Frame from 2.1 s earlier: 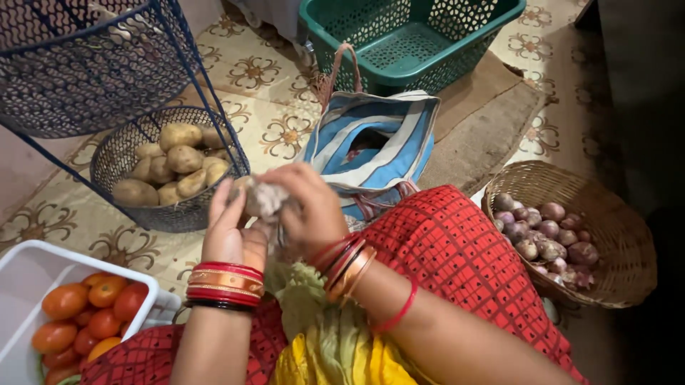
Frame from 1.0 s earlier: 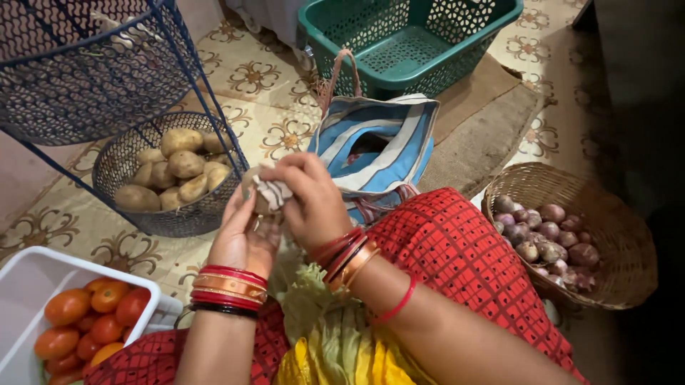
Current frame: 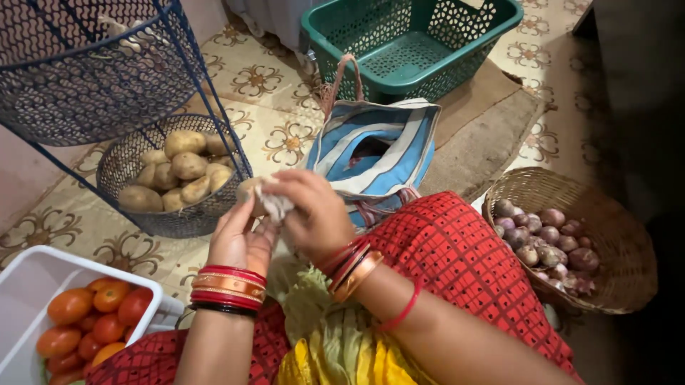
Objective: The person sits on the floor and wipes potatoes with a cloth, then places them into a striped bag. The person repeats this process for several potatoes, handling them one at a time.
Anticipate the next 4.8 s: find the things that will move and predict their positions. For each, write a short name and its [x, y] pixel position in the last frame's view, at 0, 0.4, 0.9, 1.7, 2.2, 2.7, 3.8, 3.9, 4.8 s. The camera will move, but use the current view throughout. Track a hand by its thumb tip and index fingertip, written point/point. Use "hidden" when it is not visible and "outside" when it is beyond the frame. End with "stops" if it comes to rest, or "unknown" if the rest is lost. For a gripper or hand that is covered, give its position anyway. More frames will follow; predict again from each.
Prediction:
small round potato: [250, 194] [251, 198] [251, 195] [247, 196] [255, 211] [247, 206] [230, 205] [235, 205] [196, 166]
white patterned cloth: [275, 205] [272, 207] [271, 216] [263, 217] [280, 217] [263, 220] [253, 217] [247, 222] [214, 203]
left hand: [245, 196]/[251, 189] [253, 200]/[254, 185] [248, 201]/[232, 189] [242, 202]/[240, 178] [233, 187]/[248, 183] [236, 192]/[240, 190] [229, 198]/[226, 188] [216, 195]/[225, 192] [197, 189]/[189, 177]
right hand: [291, 209]/[268, 188] [285, 206]/[266, 186] [289, 220]/[265, 195] [278, 214]/[255, 194] [275, 204]/[263, 187] [272, 221]/[256, 197] [274, 219]/[249, 190] [271, 229]/[243, 202] [218, 205]/[208, 186]

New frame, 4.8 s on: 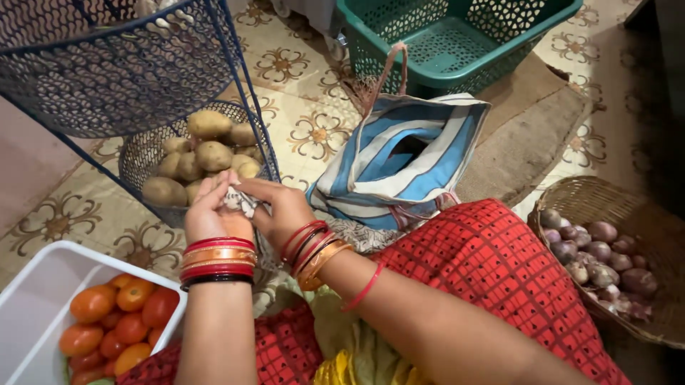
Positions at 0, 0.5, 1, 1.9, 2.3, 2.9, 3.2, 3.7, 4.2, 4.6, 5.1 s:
small round potato: [219, 159] [198, 136] [198, 136] [198, 136] hidden hidden hidden hidden hidden hidden hidden
white patterned cloth: [242, 202] [307, 215] [363, 229] [424, 214] [414, 218] [410, 212] [428, 202] [422, 201] [454, 200] [462, 201] [479, 192]
blue and white striped bag: [405, 158] [405, 158] [405, 158] [400, 164] [398, 160] [387, 162] [400, 162] [401, 151] [394, 160] [395, 164] [406, 153]
left hand: [221, 184]/[213, 171] [289, 186]/[300, 176] [344, 224]/[345, 197] [372, 215]/[372, 179] [370, 226]/[380, 203] [377, 226]/[374, 182] [384, 212]/[385, 205] [413, 193]/[410, 180] [369, 187]/[342, 131] [358, 155]/[341, 163] [370, 121]/[379, 115]
right hand: [246, 205]/[236, 185] [314, 186]/[302, 165] [395, 210]/[380, 186] [443, 194]/[451, 165] [436, 214]/[423, 180] [430, 201]/[427, 173] [450, 178]/[459, 136] [446, 175]/[443, 155] [456, 171]/[462, 150] [463, 167]/[471, 145] [470, 153]/[483, 139]

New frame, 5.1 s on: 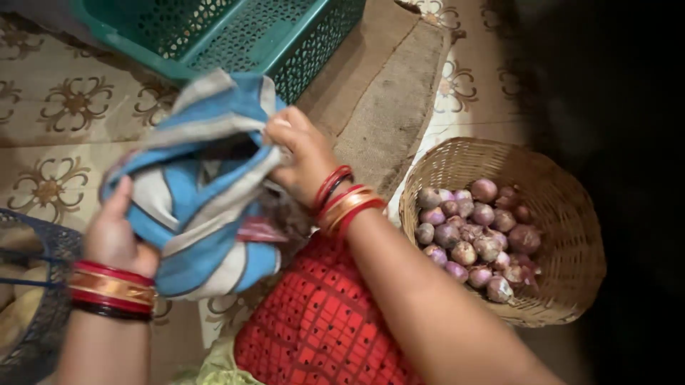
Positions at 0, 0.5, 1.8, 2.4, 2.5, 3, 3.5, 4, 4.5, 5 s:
white patterned cloth: [287, 209] hidden hidden [257, 171] [255, 172] [252, 172] [268, 166] [274, 161] [279, 156] [284, 151]
blue and white striped bag: [200, 187] [228, 205] [213, 199] [215, 196] [214, 195] [211, 193] [213, 192] [222, 191] stops
large yellowish potato: hidden [251, 203] [251, 203] [251, 203] [251, 203] [251, 203] [264, 206] [257, 194] stops
left hand: [122, 174]/[145, 153] [156, 200]/[162, 188] [173, 187]/[178, 160] [211, 195]/[192, 179] [211, 194]/[193, 180] [239, 189]/[214, 165] [266, 229]/[254, 185] [248, 197]/[242, 182] [286, 237]/[281, 218] [292, 248]/[281, 224]
right hand: [260, 168]/[265, 146] [295, 194]/[299, 173] [266, 183]/[251, 138] [261, 207]/[254, 195] [244, 214]/[250, 198] [265, 213]/[261, 205] [285, 220]/[254, 168] [302, 180]/[294, 142] [297, 202]/[287, 142] [298, 191]/[279, 140]

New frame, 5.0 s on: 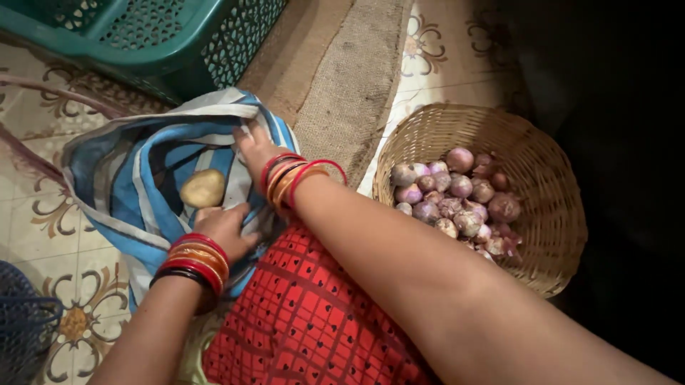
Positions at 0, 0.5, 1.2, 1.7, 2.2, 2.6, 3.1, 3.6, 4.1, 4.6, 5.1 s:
white patterned cloth: [242, 137] [240, 144] [231, 149] [236, 124] [230, 125] [224, 122] [225, 121] [228, 126] [225, 139] [222, 152] [218, 165]
blue and white striped bag: [177, 187] [171, 185] [159, 190] [159, 173] [150, 174] [144, 176] [146, 175] [162, 178] [162, 205] [165, 207] [166, 201]
left hand: [263, 238]/[249, 215] [240, 199]/[232, 177] [241, 209]/[233, 174] [202, 173]/[181, 159] [231, 192]/[222, 137] [231, 177]/[202, 120] [231, 165]/[196, 119] [228, 185]/[190, 159] [233, 226]/[191, 193] [230, 221]/[202, 185] [231, 209]/[218, 184]
right hand: [262, 178]/[235, 126] [238, 185]/[230, 116] [234, 190]/[215, 127] [237, 157]/[226, 97] [229, 157]/[225, 97] [228, 154]/[218, 91] [228, 154]/[217, 91] [246, 151]/[225, 106] [227, 203]/[205, 141] [232, 196]/[206, 142] [227, 179]/[217, 150]

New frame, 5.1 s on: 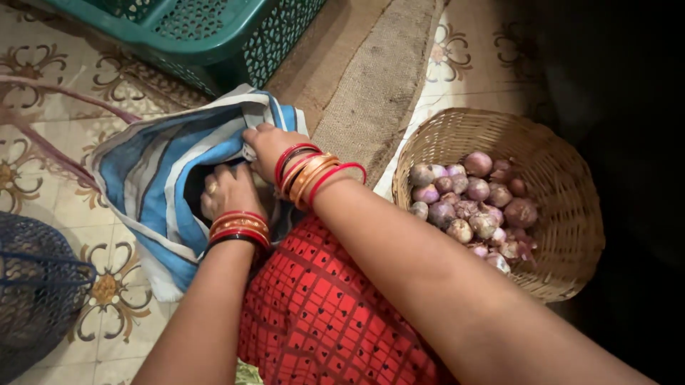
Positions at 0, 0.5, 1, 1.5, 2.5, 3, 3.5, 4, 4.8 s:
white patterned cloth: [248, 152] [250, 106] [188, 172] [193, 268] [141, 302] [148, 309] [184, 265] [164, 278] [151, 296]
blue and white striped bag: [195, 182] [195, 174] [166, 185] stops
large yellowish potato: [232, 163] [234, 170] [143, 208] hidden hidden hidden [52, 300] [57, 300] [43, 307]
left hand: [256, 195]/[245, 170] [251, 191]/[231, 146] [140, 218]/[131, 199] [54, 302]/[90, 275] [6, 307]/[44, 271] [1, 308]/[45, 271] outside/[26, 278] outside/[38, 277] outside/[25, 284]
right hand: [256, 165]/[248, 137] [247, 108]/[261, 98] [189, 115]/[189, 109] [32, 341]/[12, 308] outside outside [90, 265]/[78, 256] [47, 288]/[27, 267] [79, 349]/[1, 339]

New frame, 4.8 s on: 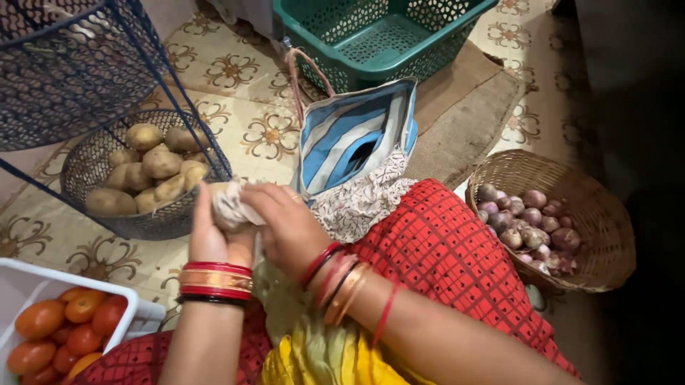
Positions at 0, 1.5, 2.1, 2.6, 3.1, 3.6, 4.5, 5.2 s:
large yellowish potato: [222, 201] [210, 204] [225, 193] [230, 188] [236, 198] [225, 195] [224, 176] [221, 185]
left hand: [198, 185]/[223, 179] [182, 195]/[222, 187] [194, 188]/[223, 179] [201, 179]/[226, 175] [206, 178]/[229, 171] [191, 183]/[223, 171] [203, 177]/[223, 166] [201, 181]/[218, 174]
right hand: [269, 223]/[242, 193] [254, 246]/[220, 216] [265, 202]/[242, 168] [276, 192]/[246, 159] [260, 192]/[235, 163] [261, 205]/[230, 170] [271, 212]/[239, 176] [281, 207]/[254, 172]

